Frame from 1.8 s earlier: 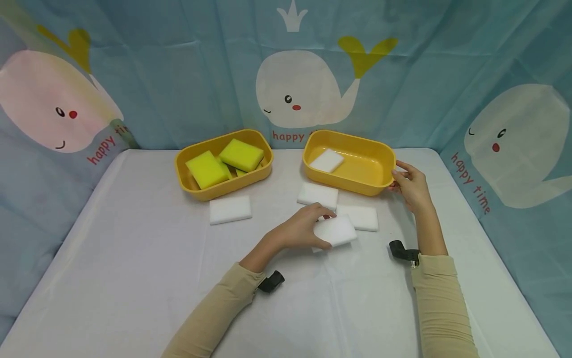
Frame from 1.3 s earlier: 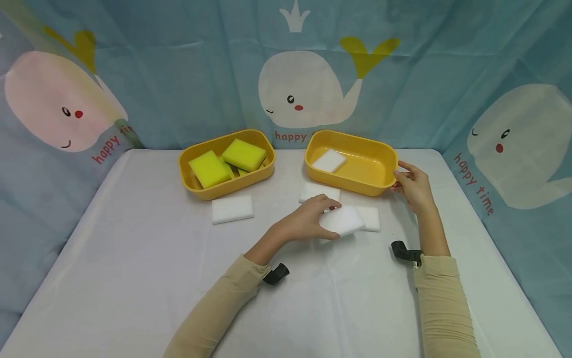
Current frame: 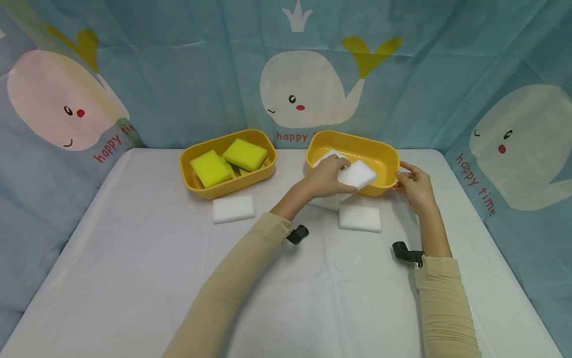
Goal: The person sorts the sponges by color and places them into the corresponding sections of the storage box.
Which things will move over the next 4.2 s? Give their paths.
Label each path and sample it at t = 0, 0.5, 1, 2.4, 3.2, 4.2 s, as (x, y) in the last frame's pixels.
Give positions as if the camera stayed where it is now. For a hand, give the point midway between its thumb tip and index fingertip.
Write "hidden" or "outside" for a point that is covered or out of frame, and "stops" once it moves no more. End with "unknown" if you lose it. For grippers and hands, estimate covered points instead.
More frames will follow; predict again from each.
left hand: (349, 178) (353, 173) (358, 168) (366, 154) (362, 156) (361, 181)

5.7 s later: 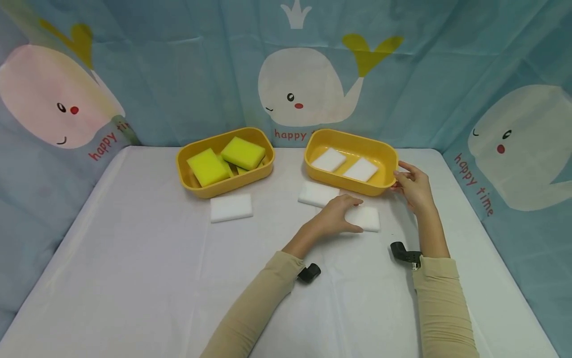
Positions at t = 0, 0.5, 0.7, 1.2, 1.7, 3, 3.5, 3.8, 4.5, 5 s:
white rectangular sponge: (362, 218) (361, 218) (361, 217) (367, 216) (368, 214) (362, 193) (358, 178) (356, 169) (346, 154) (344, 149)
left hand: (358, 216) (355, 219) (356, 218) (360, 217) (360, 215) (355, 195) (351, 178) (348, 170) (340, 155) (338, 149)

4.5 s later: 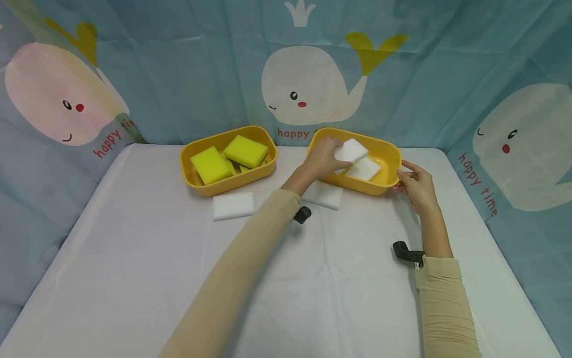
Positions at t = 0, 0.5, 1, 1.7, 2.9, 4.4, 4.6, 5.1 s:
white rectangular sponge: (349, 153) (347, 148) (341, 144) (335, 157) stops
left hand: (343, 154) (341, 148) (336, 144) (334, 148) (323, 155) (312, 186) (311, 189) (307, 191)

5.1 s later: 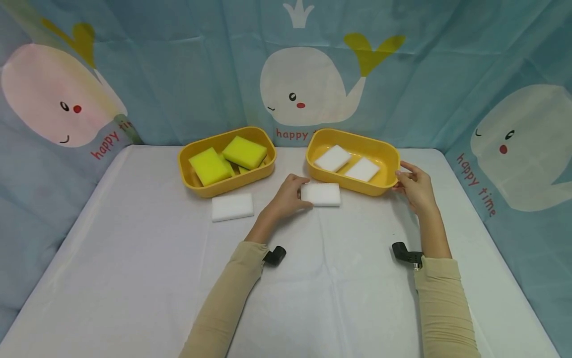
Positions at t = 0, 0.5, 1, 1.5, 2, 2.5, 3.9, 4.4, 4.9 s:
white rectangular sponge: (320, 194) (318, 196) (319, 196) (323, 191) (330, 186) (334, 176) (357, 155) (364, 154) (367, 156)
left hand: (306, 192) (304, 197) (305, 196) (308, 193) (315, 189) (320, 177) (343, 158) (351, 157) (354, 160)

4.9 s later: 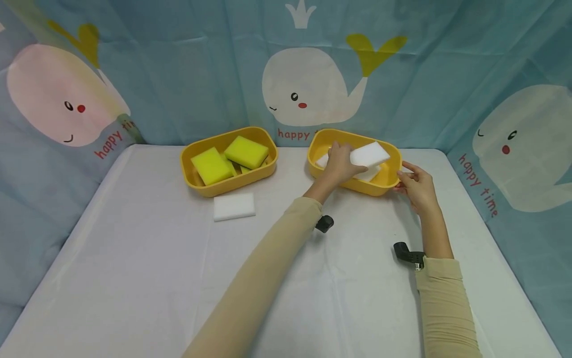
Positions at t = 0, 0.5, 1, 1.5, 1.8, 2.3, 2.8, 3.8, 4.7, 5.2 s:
white rectangular sponge: (368, 156) (366, 169) stops
left hand: (356, 160) (356, 159) (352, 162) (342, 165) (336, 170) (316, 171) (289, 175) (249, 187) (241, 197) (239, 201)

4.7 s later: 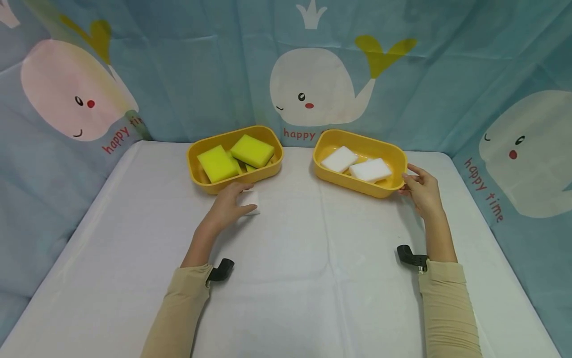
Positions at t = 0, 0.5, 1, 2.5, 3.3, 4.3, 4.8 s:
white rectangular sponge: (246, 203) (244, 203) (244, 203) (256, 199) (278, 188) (308, 167) (318, 164)
left hand: (246, 196) (244, 200) (242, 202) (257, 198) (280, 186) (308, 165) (318, 161)

